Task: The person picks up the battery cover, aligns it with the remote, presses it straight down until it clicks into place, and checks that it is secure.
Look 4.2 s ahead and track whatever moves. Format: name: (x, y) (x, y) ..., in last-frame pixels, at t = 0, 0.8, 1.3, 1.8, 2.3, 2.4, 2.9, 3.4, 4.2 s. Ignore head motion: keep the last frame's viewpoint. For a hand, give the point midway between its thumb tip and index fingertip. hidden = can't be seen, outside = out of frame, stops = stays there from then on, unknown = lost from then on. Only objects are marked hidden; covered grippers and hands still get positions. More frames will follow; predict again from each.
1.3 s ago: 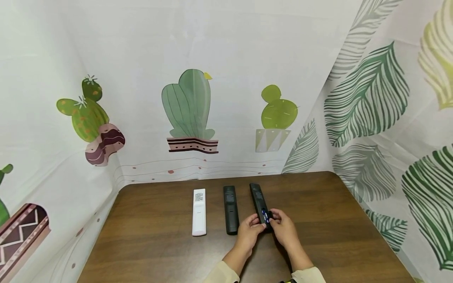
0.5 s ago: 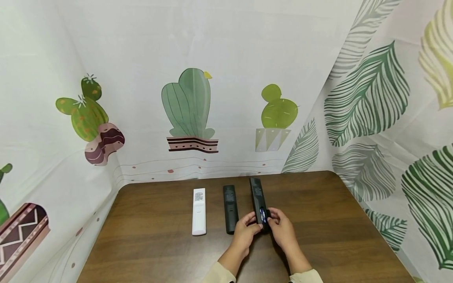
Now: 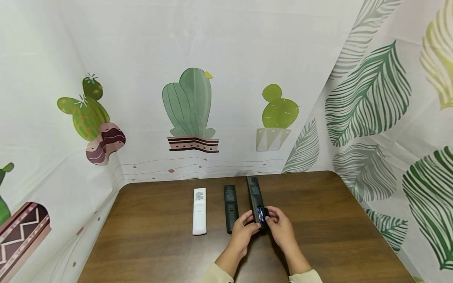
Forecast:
black remote control: (256, 202) (249, 200) (246, 200) stops
black battery cover: (266, 212) (259, 211) (256, 211) (256, 211) (258, 209) (258, 209) (252, 210) (247, 211) (245, 212)
left hand: (259, 219) (252, 218) (247, 217) stops
right hand: (269, 213) (262, 213) (259, 212) (258, 212) (258, 209) (259, 208) (254, 206) (249, 207) (247, 208)

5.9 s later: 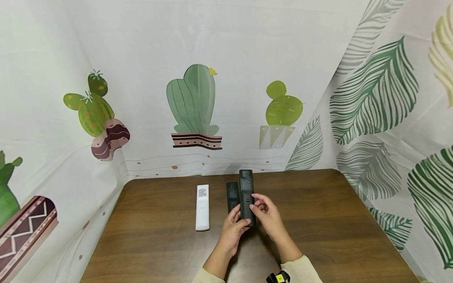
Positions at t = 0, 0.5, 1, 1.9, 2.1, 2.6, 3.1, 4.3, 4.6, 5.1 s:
black remote control: (247, 198) (248, 198) (249, 198) (249, 199) (249, 199) (249, 199) (250, 199) (257, 200) stops
black battery cover: (248, 210) (248, 210) (249, 210) (250, 212) (250, 212) (250, 212) (251, 212) (259, 212) stops
left hand: (247, 212) (248, 212) (249, 213) (250, 214) (251, 215) (251, 214) (251, 214) (254, 218) (256, 220) (259, 222)
right hand: (253, 201) (254, 198) (253, 198) (253, 199) (253, 199) (253, 199) (255, 198) (262, 199) (264, 199) (266, 200)

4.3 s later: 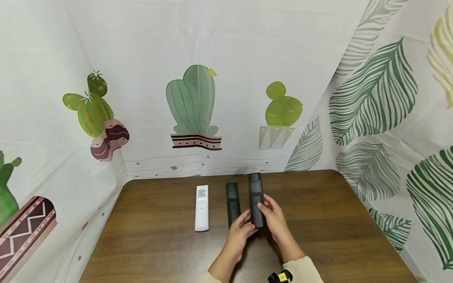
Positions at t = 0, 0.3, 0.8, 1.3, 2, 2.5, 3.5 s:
left hand: (254, 219) (255, 220) (258, 222) (260, 225) (264, 227) (266, 230) (267, 230)
right hand: (262, 199) (263, 200) (265, 201) (266, 202) (267, 202) (269, 203) (271, 206)

